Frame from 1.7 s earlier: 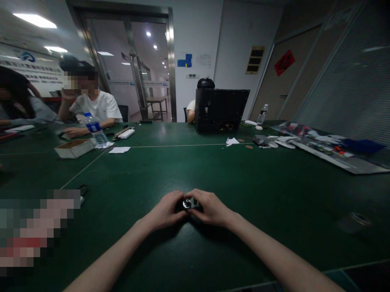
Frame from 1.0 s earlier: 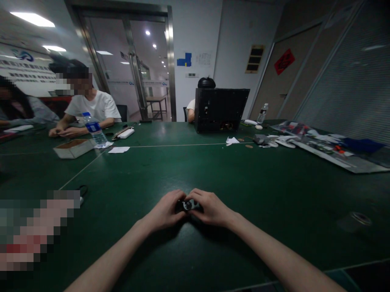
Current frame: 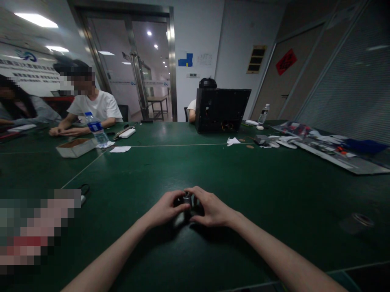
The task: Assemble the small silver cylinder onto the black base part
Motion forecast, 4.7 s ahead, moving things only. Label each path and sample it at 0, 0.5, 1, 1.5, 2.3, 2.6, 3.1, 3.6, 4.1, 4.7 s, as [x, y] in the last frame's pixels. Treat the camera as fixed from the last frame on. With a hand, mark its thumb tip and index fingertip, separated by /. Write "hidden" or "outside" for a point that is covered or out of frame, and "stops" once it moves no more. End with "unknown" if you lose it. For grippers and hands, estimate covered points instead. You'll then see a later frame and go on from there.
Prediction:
left hand: [189, 206]/[190, 199] [189, 199]/[188, 209] [189, 200]/[191, 205] [188, 202]/[189, 200] [188, 209]/[188, 203] [188, 211]/[188, 203] [187, 207]/[187, 203] [188, 205]/[188, 202] [187, 203]/[189, 197] [189, 203]/[188, 201]
right hand: [193, 220]/[185, 193] [191, 217]/[185, 194] [193, 215]/[186, 194] [194, 214]/[184, 195] [194, 204]/[187, 200] [195, 205]/[189, 202] [194, 204]/[190, 202] [193, 205]/[187, 198] [193, 215]/[184, 194] [194, 212]/[185, 194]

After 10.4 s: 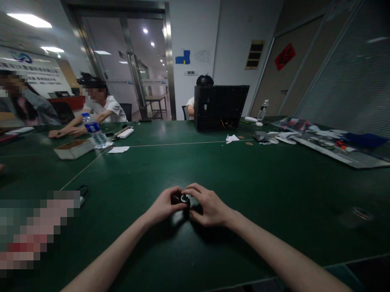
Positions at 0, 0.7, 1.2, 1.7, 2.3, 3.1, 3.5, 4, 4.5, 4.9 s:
small silver cylinder: [185, 201] [188, 205] [188, 204] [189, 203] [223, 183] [282, 189] [313, 192] stops
tiny metal cap: hidden [191, 199] hidden hidden [196, 206] [196, 206] [196, 206] [189, 201] [188, 195] [189, 194]
left hand: [188, 207]/[188, 199] [188, 211]/[188, 204] [189, 212]/[189, 203] [190, 215]/[188, 200] [191, 210]/[188, 195] [192, 215]/[190, 196] stops
right hand: [192, 212]/[183, 195] [192, 200]/[191, 199] [198, 208]/[193, 205] [193, 210]/[188, 199] [222, 188]/[220, 183] [299, 185]/[308, 184] [212, 202]/[206, 190] [190, 205]/[188, 205] [191, 196]/[187, 196] [192, 196]/[188, 194]

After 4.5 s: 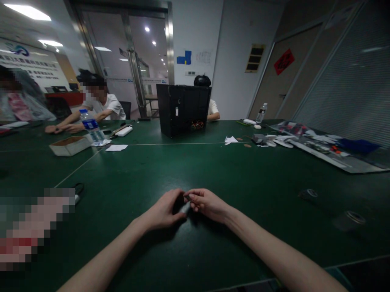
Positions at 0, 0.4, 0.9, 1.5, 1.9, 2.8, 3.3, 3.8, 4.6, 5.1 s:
larger silver cylinder: [350, 221] [350, 221] [350, 221] [350, 221] [350, 221] [350, 221] [305, 208] [191, 207] [184, 209] [184, 204]
tiny metal cap: [185, 195] [186, 194] [190, 200] [319, 185] [317, 190] [310, 192] hidden hidden hidden hidden
right hand: [189, 197]/[185, 196] [190, 196]/[186, 195] [191, 205]/[189, 203] [321, 187]/[320, 185] [319, 191]/[318, 190] [317, 195]/[324, 194] [307, 207]/[302, 200] [196, 217]/[185, 202] [185, 222]/[178, 202] [187, 218]/[181, 195]

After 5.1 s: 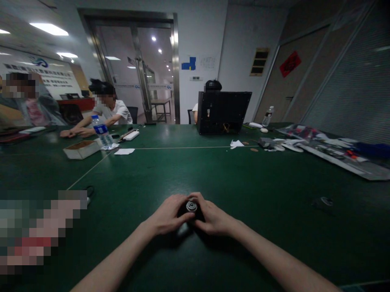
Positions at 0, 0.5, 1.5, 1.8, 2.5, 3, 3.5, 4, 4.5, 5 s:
larger silver cylinder: [191, 208] [193, 205] [191, 197] [192, 199] [191, 202] [194, 200] [193, 197] [192, 196] [191, 204] [192, 208]
left hand: [194, 215]/[194, 203] [196, 225]/[195, 193] [191, 203]/[191, 195] [191, 203]/[190, 200] [188, 212]/[191, 192] [188, 211]/[191, 192] [193, 211]/[192, 191] [190, 203]/[191, 193] stops
right hand: [194, 223]/[188, 199] [192, 214]/[194, 188] [192, 210]/[189, 192] [193, 210]/[189, 195] [197, 212]/[190, 191] [198, 213]/[194, 190] [194, 212]/[193, 188] [192, 210]/[191, 189] [197, 216]/[189, 193] [193, 224]/[185, 195]

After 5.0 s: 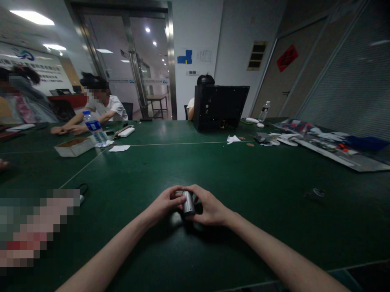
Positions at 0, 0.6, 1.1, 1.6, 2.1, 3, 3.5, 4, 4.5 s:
larger silver cylinder: [188, 203] [188, 199] [186, 201] [186, 206] [188, 207] [186, 206] [210, 196] hidden hidden
tiny metal cap: hidden hidden hidden [188, 202] [194, 195] [195, 204] [195, 209] stops
left hand: [188, 198]/[190, 191] [188, 194]/[190, 193] [189, 209]/[186, 195] [190, 217]/[189, 202] [191, 218]/[189, 202] [188, 222]/[190, 198] [188, 225]/[191, 194] [190, 223]/[191, 196] [191, 223]/[192, 196]
right hand: [190, 219]/[182, 191] [186, 217]/[185, 191] [188, 217]/[183, 191] [189, 204]/[187, 203] [195, 196]/[194, 197] [191, 216]/[186, 201] [208, 205]/[207, 195] unknown

